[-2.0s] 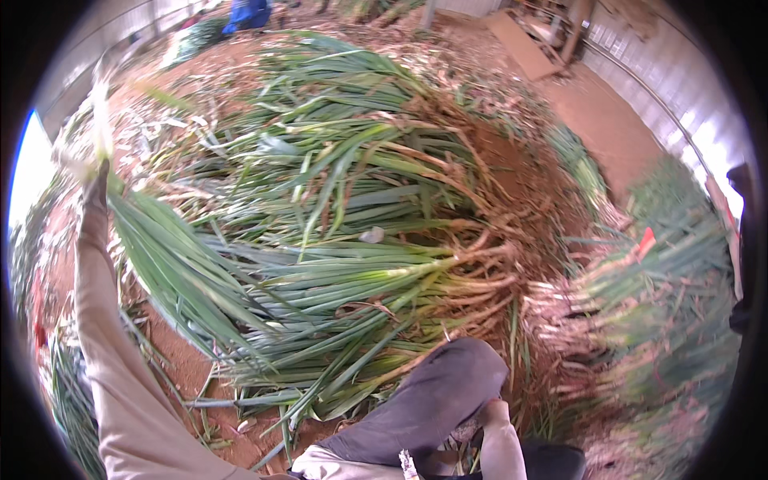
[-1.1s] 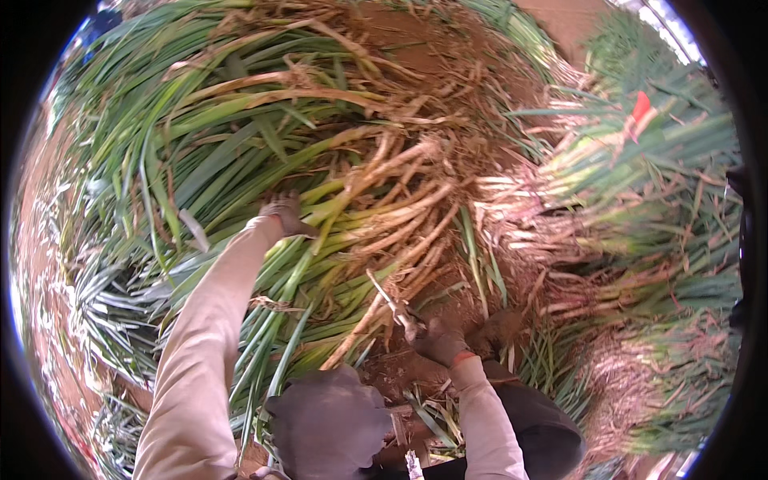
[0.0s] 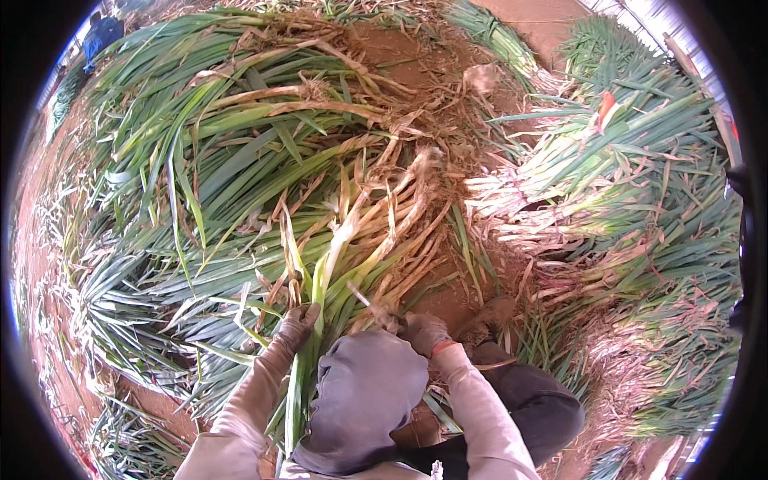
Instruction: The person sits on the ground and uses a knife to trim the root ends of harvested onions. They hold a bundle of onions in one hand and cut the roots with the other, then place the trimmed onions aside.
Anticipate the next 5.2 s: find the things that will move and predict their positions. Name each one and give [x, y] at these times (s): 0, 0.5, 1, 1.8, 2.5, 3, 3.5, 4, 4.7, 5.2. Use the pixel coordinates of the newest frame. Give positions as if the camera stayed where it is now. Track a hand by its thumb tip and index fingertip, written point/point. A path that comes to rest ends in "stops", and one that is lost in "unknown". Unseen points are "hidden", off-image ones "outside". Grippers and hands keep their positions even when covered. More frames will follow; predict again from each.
trimming knife: [374, 310] [373, 263] [378, 226] [390, 308] [387, 316] [385, 310] [415, 243] [408, 267] [410, 261] [378, 294]
bunch of green onions: [317, 292] [316, 301] [312, 303] [308, 276] [330, 275] [333, 273] [328, 277] [318, 298] [322, 299] [278, 253]
left hand: [316, 307]/[315, 312] [313, 326]/[311, 327] [303, 330]/[305, 335] [317, 298]/[303, 292] [339, 310]/[321, 289] [340, 302]/[323, 282] [336, 306]/[320, 287] [325, 323]/[307, 309] [330, 322]/[315, 312] [285, 271]/[279, 262]
right hand: [394, 335]/[400, 326] [382, 277]/[400, 288] [385, 247]/[399, 253] [404, 332]/[416, 326] [396, 325]/[406, 317] [392, 320]/[393, 307] [418, 259]/[429, 271] [414, 287]/[429, 294] [416, 276]/[431, 287] [389, 308]/[404, 313]

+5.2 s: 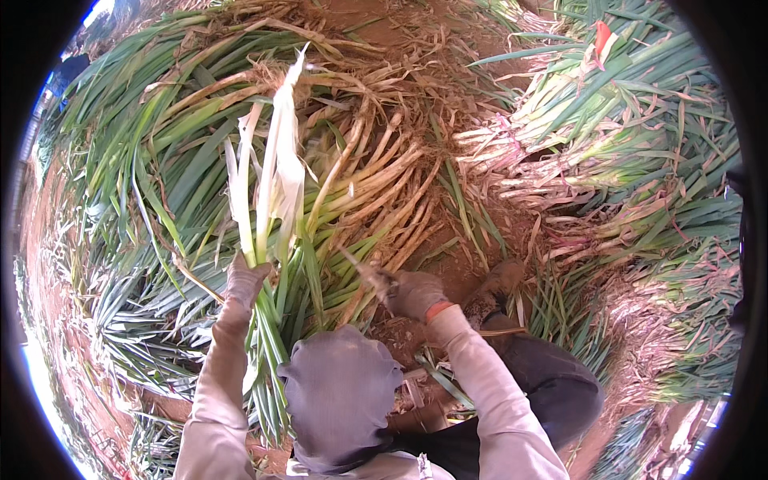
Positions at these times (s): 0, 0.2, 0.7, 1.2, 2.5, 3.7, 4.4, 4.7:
trimming knife: [368, 275] [349, 294] [356, 248] [346, 272] [344, 223] [377, 250] [394, 270] [411, 277]
bunch of green onions: [260, 246] [270, 255] [285, 259] [285, 261] [305, 300] [190, 356] hidden hidden
left hand: [270, 263]/[264, 254] [280, 265]/[272, 260] [296, 267]/[290, 270] [297, 276]/[292, 274] [309, 319]/[317, 310] [212, 385]/[210, 366] [265, 330]/[226, 298] [365, 333]/[337, 300]
right hand: [380, 289]/[400, 291] [363, 304]/[386, 304] [368, 267]/[388, 270] [362, 282]/[381, 282] [357, 238]/[377, 241] [386, 271]/[408, 270] [408, 295]/[431, 291] [424, 296]/[442, 295]

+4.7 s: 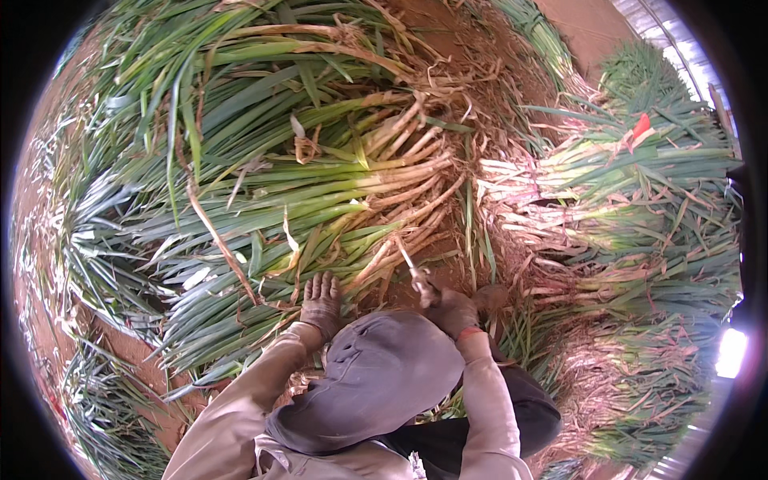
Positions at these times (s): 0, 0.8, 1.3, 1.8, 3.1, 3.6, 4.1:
trimming knife: [415, 272] [399, 270] [375, 281] [372, 254] [341, 279] [353, 239] [352, 223]
bunch of green onions: [336, 282] [325, 258] [287, 215] [318, 198] [300, 229] [296, 241] [304, 258]
left hand: [350, 314]/[332, 275] [291, 302]/[284, 284] [288, 258]/[269, 218] [333, 173]/[319, 138] [299, 246]/[295, 250] [301, 265]/[299, 271] [299, 284]/[305, 294]
right hand: [424, 293]/[436, 297] [414, 305]/[426, 299] [395, 311]/[405, 303] [387, 281]/[397, 276] [361, 297]/[374, 288] [363, 257]/[381, 266] [361, 240]/[376, 262]

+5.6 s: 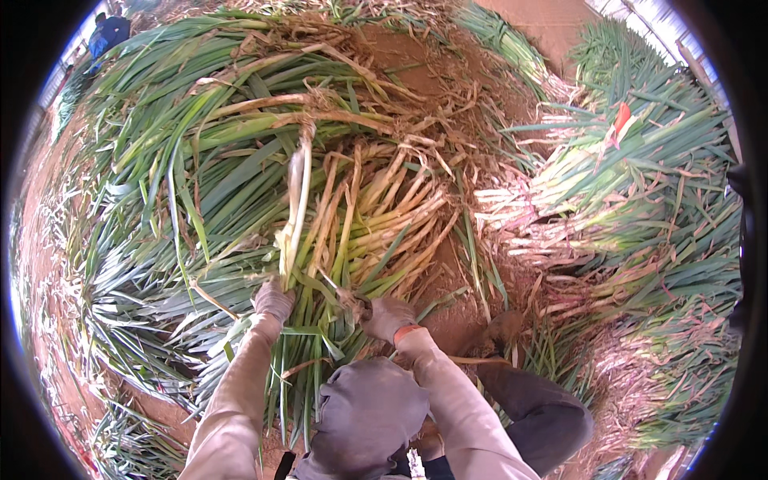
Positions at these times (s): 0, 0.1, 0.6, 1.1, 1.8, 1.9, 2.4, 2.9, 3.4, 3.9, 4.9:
trimming knife: [343, 296] [337, 308] [339, 274] [339, 206] [354, 301] [347, 336] [350, 238] [369, 300] [371, 229] [371, 290] [348, 261]
bunch of green onions: [286, 274] [288, 277] [289, 294] [288, 298] [298, 289] [300, 291] [294, 294] [304, 286] [323, 267] [321, 294] [322, 323]
left hand: [291, 293]/[280, 281] [294, 297]/[283, 287] [296, 312]/[289, 310] [293, 317]/[289, 313] [304, 310]/[291, 300] [307, 310]/[297, 301] [300, 316]/[293, 305] [309, 302]/[301, 294] [343, 290]/[304, 263] [335, 326]/[309, 306] [338, 354]/[329, 326]
right hand: [354, 312]/[374, 316] [351, 325]/[371, 328] [349, 283]/[368, 295] [345, 220]/[361, 239] [366, 321]/[382, 324] [365, 338]/[380, 341] [358, 253]/[375, 269] [375, 311]/[392, 312] [377, 244]/[392, 265] [382, 304]/[400, 310] [359, 280]/[376, 286]

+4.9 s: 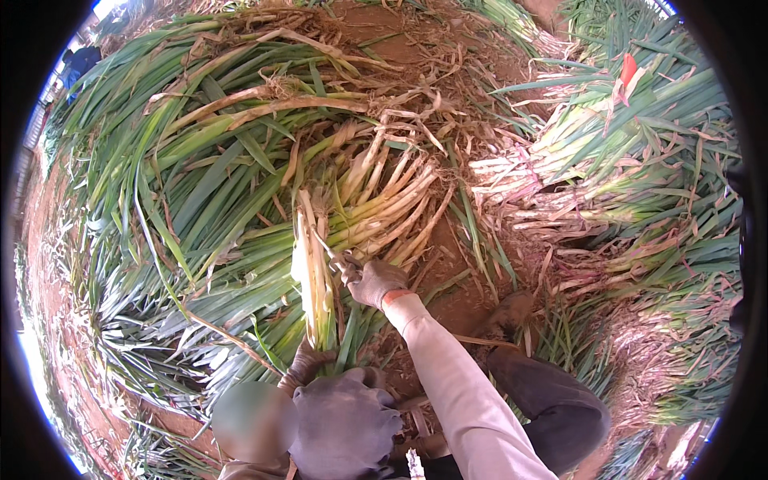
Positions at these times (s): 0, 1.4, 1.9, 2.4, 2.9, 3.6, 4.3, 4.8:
trimming knife: [337, 258] [382, 292] [394, 303] [409, 294] [413, 295] [404, 280] [355, 308] [345, 245]
bunch of green onions: [319, 324] [94, 384] hidden hidden hidden hidden hidden hidden
bunch of green onions: hidden hidden [298, 240] [298, 240] [332, 271] [261, 298] [282, 318] [292, 319]
left hand: [338, 356]/[327, 326] [70, 367]/[78, 365] [264, 305]/[227, 267] [339, 283]/[317, 238] [339, 296]/[317, 262] [278, 317]/[253, 301] [301, 324]/[294, 311] [307, 332]/[302, 318]
right hand: [350, 278]/[371, 281] [398, 323]/[408, 308] [406, 323]/[417, 309] [416, 315]/[423, 309] [419, 315]/[432, 310] [416, 308]/[425, 292] [365, 338]/[392, 337] [354, 264]/[378, 277]

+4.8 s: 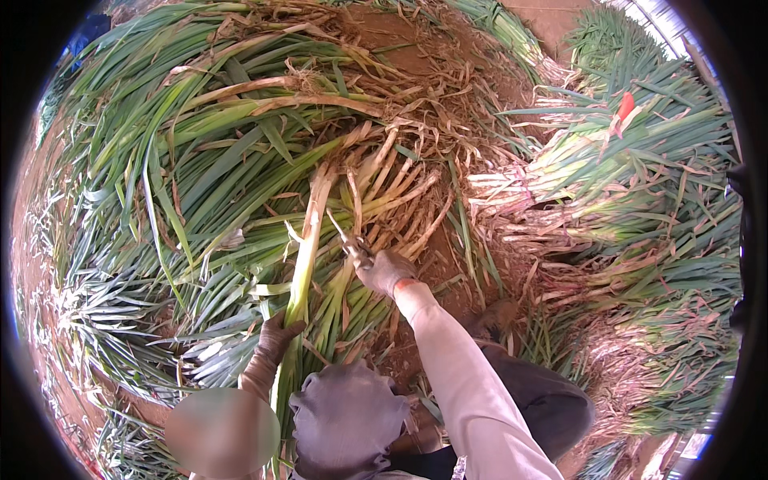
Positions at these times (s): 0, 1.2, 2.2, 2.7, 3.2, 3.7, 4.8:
trimming knife: [348, 241] [329, 264] [365, 328] [346, 326] [385, 329] [380, 333] [365, 247]
bunch of green onions: [295, 310] [297, 319] [313, 308] [295, 317] [336, 304] [339, 306] [329, 324]
left hand: [304, 324]/[297, 311] [297, 332]/[296, 330] [326, 321]/[301, 304] [292, 325]/[292, 316] [344, 321]/[322, 306] [343, 324]/[322, 315] [333, 346]/[317, 339]
right hand: [357, 260]/[377, 274] [339, 281]/[364, 300] [382, 347]/[402, 344] [363, 347]/[378, 342] [397, 341]/[409, 337] [395, 341]/[393, 328] [373, 265]/[388, 274]

